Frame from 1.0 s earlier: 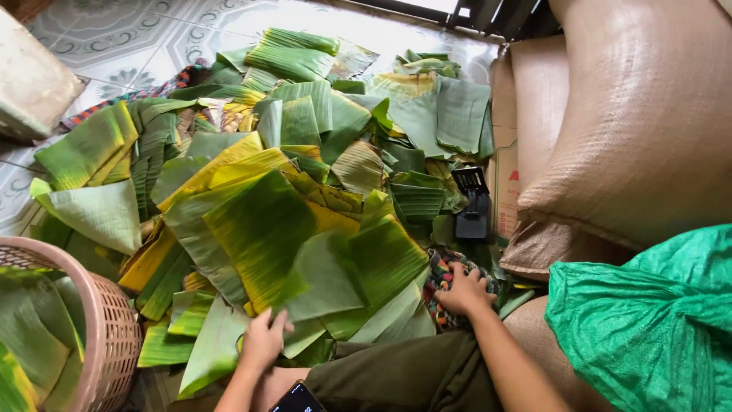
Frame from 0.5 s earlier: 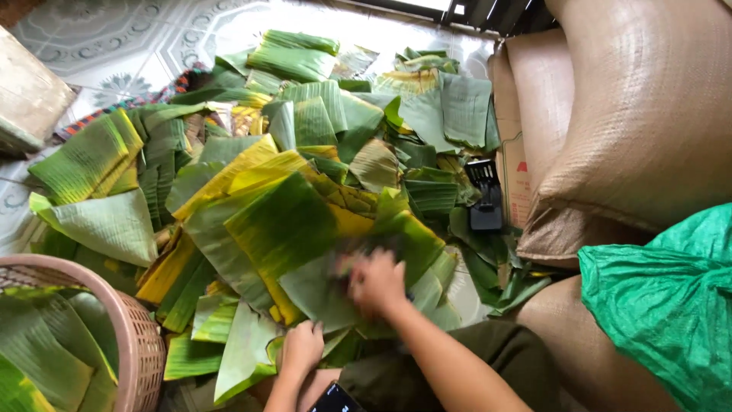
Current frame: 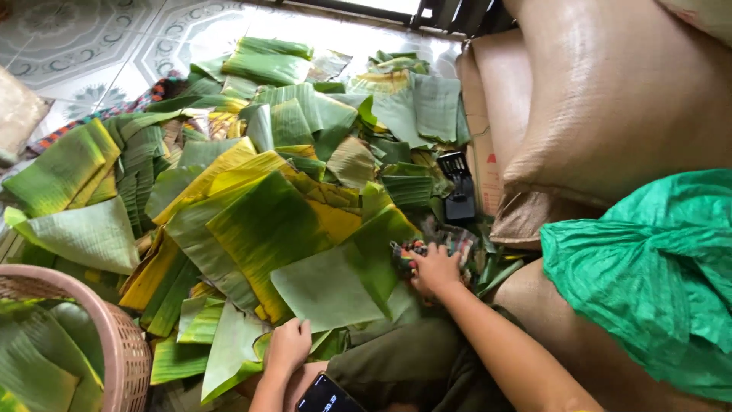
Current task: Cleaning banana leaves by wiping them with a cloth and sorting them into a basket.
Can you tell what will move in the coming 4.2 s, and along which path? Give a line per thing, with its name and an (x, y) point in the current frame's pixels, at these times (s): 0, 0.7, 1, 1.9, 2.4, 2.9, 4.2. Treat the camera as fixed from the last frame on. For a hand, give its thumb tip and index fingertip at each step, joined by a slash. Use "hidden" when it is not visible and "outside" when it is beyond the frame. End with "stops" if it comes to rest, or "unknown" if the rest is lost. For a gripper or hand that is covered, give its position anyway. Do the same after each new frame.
multicolored knitted cloth: (432, 254) (389, 245) (346, 233) (448, 275) stops
small green banana leaf piece: (326, 288) (306, 287) (314, 300) outside outside stops
large green banana leaf piece: (380, 250) (380, 250) (380, 250) (380, 250) (385, 256) (335, 258) (345, 275)
left hand: (304, 323)/(300, 343) (316, 336)/(317, 323) (312, 337)/(317, 321) (138, 400)/(141, 385) (365, 312)/(366, 286) (214, 266)/(221, 249) (288, 305)/(274, 325)
right hand: (408, 284)/(406, 256) (369, 275)/(359, 264) (326, 270)/(328, 261) (436, 280)/(451, 252) (440, 278)/(455, 250) (435, 273)/(455, 248) (434, 272)/(455, 247)

